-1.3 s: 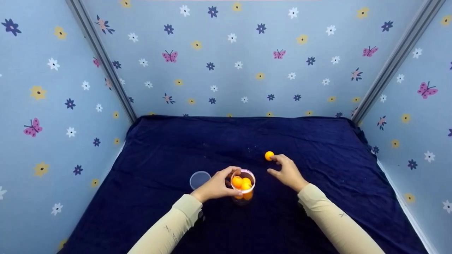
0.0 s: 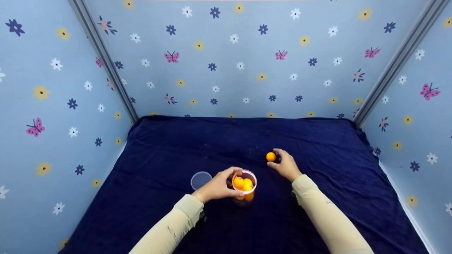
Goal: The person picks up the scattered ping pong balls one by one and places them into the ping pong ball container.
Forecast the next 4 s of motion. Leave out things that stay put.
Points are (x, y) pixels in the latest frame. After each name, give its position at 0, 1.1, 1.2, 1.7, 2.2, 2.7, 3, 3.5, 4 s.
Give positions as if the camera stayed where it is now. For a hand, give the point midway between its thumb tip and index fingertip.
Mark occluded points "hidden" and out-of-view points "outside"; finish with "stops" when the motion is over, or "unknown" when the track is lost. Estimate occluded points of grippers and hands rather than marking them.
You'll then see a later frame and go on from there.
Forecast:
orange ping pong ball: (270, 157) (271, 157) (271, 157) (268, 158) (264, 162) (262, 164) (260, 166) (256, 170) (251, 175)
right hand: (266, 153) (265, 152) (265, 152) (262, 154) (258, 158) (256, 161) (254, 162) (250, 167) (245, 171)

